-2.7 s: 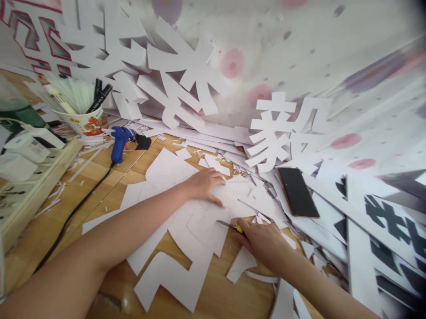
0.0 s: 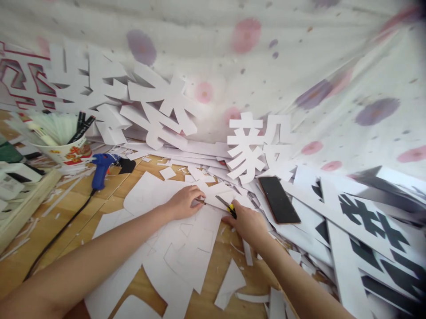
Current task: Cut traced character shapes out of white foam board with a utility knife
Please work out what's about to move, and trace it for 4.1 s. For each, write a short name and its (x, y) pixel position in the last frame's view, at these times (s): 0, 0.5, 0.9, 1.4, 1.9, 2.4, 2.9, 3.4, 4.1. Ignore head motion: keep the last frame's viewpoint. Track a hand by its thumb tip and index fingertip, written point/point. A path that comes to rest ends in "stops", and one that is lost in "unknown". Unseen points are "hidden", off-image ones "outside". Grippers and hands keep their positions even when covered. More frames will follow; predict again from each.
yellow and black utility knife: (232, 208) (229, 234) (228, 234) (226, 232) (226, 232) (229, 235) (233, 237) (235, 237) (243, 238)
left hand: (201, 204)/(205, 200) (205, 209)/(205, 201) stops
right hand: (226, 216)/(234, 212) (227, 238)/(231, 237) (223, 235)/(229, 236) (224, 232)/(229, 234) (225, 233)/(230, 234) (229, 234)/(232, 235) (233, 237)/(235, 237) (233, 238)/(238, 238) (237, 240)/(244, 241)

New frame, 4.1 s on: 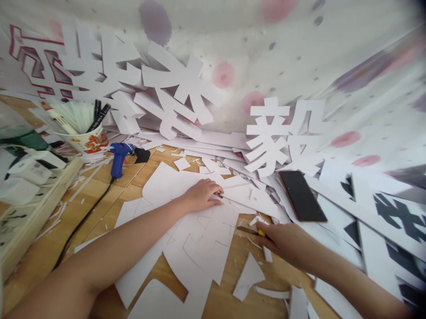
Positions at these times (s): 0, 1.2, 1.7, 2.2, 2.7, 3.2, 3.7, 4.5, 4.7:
yellow and black utility knife: (262, 233) (246, 229) (265, 236) (271, 232) (270, 218) (254, 201) (232, 202) stops
left hand: (223, 204)/(222, 195) (223, 203)/(222, 195) (222, 202)/(222, 195) (227, 198)/(223, 188) (210, 164)/(202, 169) (199, 172)/(190, 174) (211, 187)/(214, 178) stops
right hand: (256, 235)/(263, 236) (246, 229)/(249, 230) (259, 237)/(268, 238) (264, 233)/(268, 235) (267, 220)/(265, 221) (252, 202)/(250, 205) (233, 202)/(227, 191) (230, 204)/(224, 189) (230, 204)/(224, 189)

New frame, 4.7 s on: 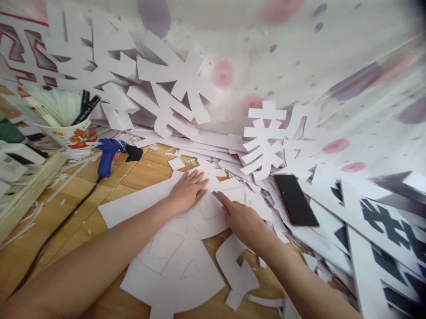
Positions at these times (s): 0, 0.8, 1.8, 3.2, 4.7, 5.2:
yellow and black utility knife: (225, 206) (225, 205) (224, 206) (228, 211) (245, 224) (228, 206)
right hand: (225, 207)/(219, 192) (225, 208)/(219, 193) (227, 211)/(217, 193) (234, 217)/(221, 198) (247, 225)/(233, 208) (229, 211)/(222, 195)

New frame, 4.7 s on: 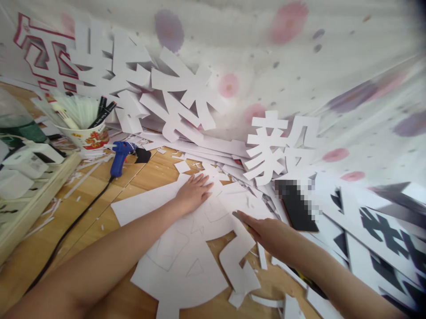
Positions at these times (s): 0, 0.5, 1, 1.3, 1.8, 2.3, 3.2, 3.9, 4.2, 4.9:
yellow and black utility knife: (248, 226) (232, 208) (229, 208) (227, 208) (231, 211) (237, 220) (266, 218) hidden hidden hidden
white foam board with traced outlines: (190, 227) (189, 226) (189, 226) (189, 226) (190, 227) (190, 228) (189, 230) (195, 236) stops
right hand: (250, 226)/(237, 211) (233, 213)/(226, 197) (230, 211)/(224, 196) (228, 211)/(222, 196) (233, 215)/(224, 199) (242, 224)/(229, 207) (266, 224)/(259, 203) (244, 210)/(246, 223) (245, 210)/(247, 223) (244, 208)/(244, 221)

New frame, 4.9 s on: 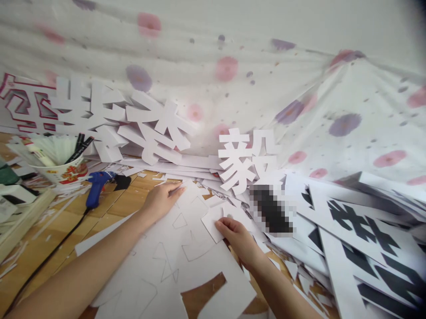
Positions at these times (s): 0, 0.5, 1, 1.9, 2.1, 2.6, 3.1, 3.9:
yellow and black utility knife: hidden hidden (252, 261) (248, 239) (237, 244) (219, 247) (218, 241) (233, 244)
small white foam offcut: (216, 222) (224, 212) (216, 217) hidden hidden hidden hidden hidden
left hand: (184, 188)/(183, 184) (182, 188)/(182, 184) (182, 191)/(182, 188) (200, 183)/(201, 180) (202, 184)/(204, 181) (202, 185)/(205, 180) (205, 187)/(207, 182) (206, 187)/(209, 185)
right hand: (215, 220)/(217, 233) (214, 220)/(220, 231) (213, 216)/(228, 221) (249, 248)/(244, 235) (241, 253)/(233, 232) (223, 257)/(211, 235) (222, 252)/(211, 231) (237, 251)/(227, 244)

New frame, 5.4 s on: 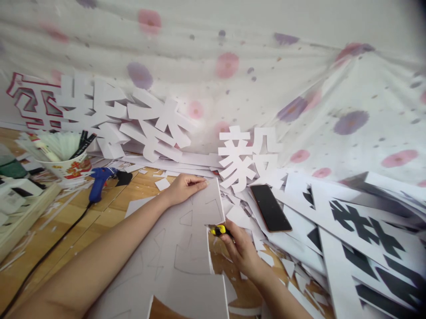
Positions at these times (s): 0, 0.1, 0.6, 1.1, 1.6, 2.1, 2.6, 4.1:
yellow and black utility knife: (220, 230) (219, 231) (231, 228) (232, 226) (220, 232) (240, 232) (217, 252) (215, 250)
white foam board with traced outlines: (169, 254) (169, 255) (166, 251) (170, 252) (168, 253) (168, 241) (172, 239) (176, 239)
left hand: (207, 185)/(210, 182) (207, 185)/(210, 182) (204, 179)/(207, 177) (208, 185)/(210, 181) (208, 184)/(211, 182) (203, 173)/(206, 170) (218, 178)/(223, 175) (218, 170)/(222, 169)
right hand: (221, 234)/(215, 231) (220, 234)/(216, 232) (232, 235)/(226, 226) (232, 230)/(226, 222) (224, 234)/(218, 231) (240, 236)/(232, 230) (218, 246)/(215, 258) (215, 247)/(214, 258)

